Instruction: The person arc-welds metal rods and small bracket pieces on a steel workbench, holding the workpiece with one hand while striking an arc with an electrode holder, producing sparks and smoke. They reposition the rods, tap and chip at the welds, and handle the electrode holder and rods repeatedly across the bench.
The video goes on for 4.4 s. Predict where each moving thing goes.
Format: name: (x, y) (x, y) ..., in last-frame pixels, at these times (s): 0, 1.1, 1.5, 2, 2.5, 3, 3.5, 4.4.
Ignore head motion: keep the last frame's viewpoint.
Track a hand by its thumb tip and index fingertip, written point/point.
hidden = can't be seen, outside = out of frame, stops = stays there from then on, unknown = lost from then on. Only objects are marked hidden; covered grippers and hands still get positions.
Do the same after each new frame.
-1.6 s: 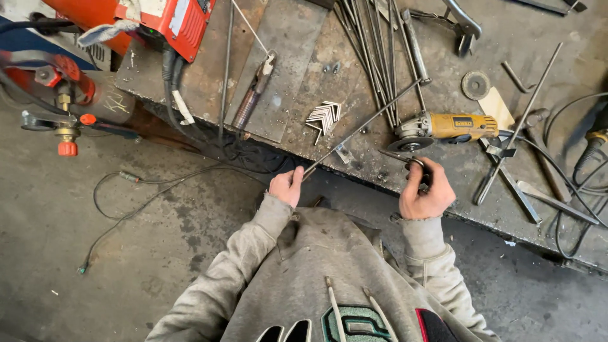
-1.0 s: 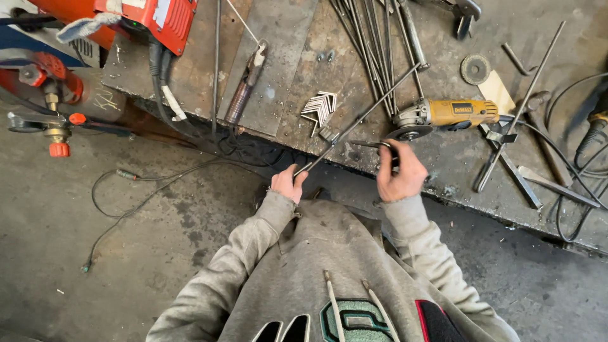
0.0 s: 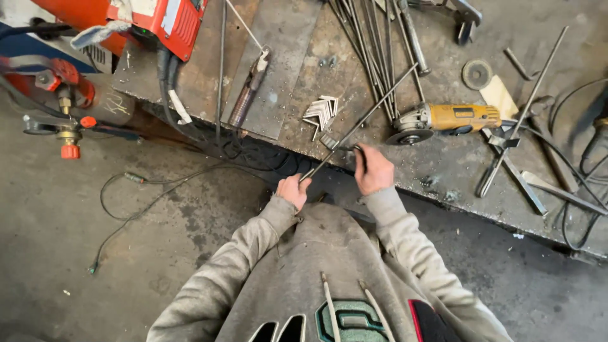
looped steel rod with welded bracket: (357, 125) (360, 130) (356, 130) (359, 131) (359, 132) (422, 93) (480, 129) (520, 132)
small pointed steel chisel: (352, 149) (371, 149) (363, 148) (377, 139) (389, 139) (449, 194) (472, 239) (461, 249)
left hand: (312, 179)/(307, 181) (313, 181)/(310, 191) (314, 181)/(310, 193) (313, 181)/(310, 191) (311, 181)/(306, 193) (323, 181)/(317, 195) (400, 186)/(392, 201) (411, 218)/(399, 221)
right hand: (360, 154)/(362, 146) (368, 153)/(370, 144) (363, 154)/(365, 146) (377, 140)/(377, 133) (401, 141)/(401, 137) (465, 200)/(464, 196) (477, 242)/(478, 236) (467, 257)/(470, 250)

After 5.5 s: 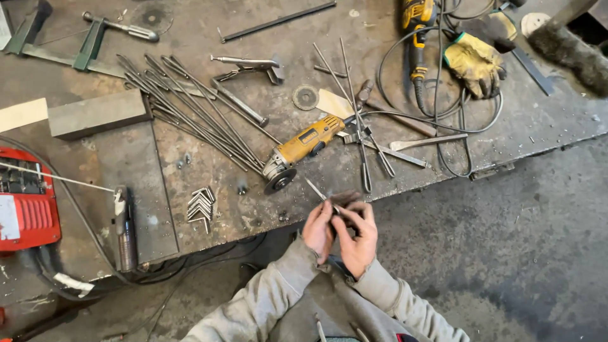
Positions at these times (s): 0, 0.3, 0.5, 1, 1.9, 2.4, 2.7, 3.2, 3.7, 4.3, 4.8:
looped steel rod with welded bracket: (354, 111) (354, 111) (352, 114) (359, 114) (204, 170) (195, 180) (205, 172) (206, 165) (206, 167) (201, 176) (205, 167)
second looped steel rod with welded bracket: (355, 116) (355, 116) (354, 111) (371, 111) (216, 162) (206, 172) (213, 164) (220, 156) (219, 155) (219, 161) (228, 156)
small pointed steel chisel: (324, 199) (304, 134) (311, 118) (248, 178) (215, 204) (204, 216) (217, 212) (131, 314) (135, 337) outside outside
yellow DeWalt angle grinder: (304, 144) (304, 144) (304, 144) (304, 144) (304, 144) (310, 149) (406, 107) (421, 124) stops
left hand: (328, 199)/(350, 195) (313, 146)/(302, 141) (326, 148)/(304, 125) (252, 187)/(259, 193) (215, 211)/(230, 215) (208, 223)/(225, 224) (220, 217)/(233, 220) (140, 329)/(166, 330) outside outside outside
right hand: (337, 221)/(339, 209) (358, 180)/(397, 157) (360, 184)/(385, 172) (373, 171)/(370, 180) (292, 180)/(294, 158) (327, 165)/(318, 136) (407, 134)/(437, 115) (278, 225)/(295, 208) (241, 225)/(258, 218) (239, 226)/(256, 218) (248, 219)/(263, 215)

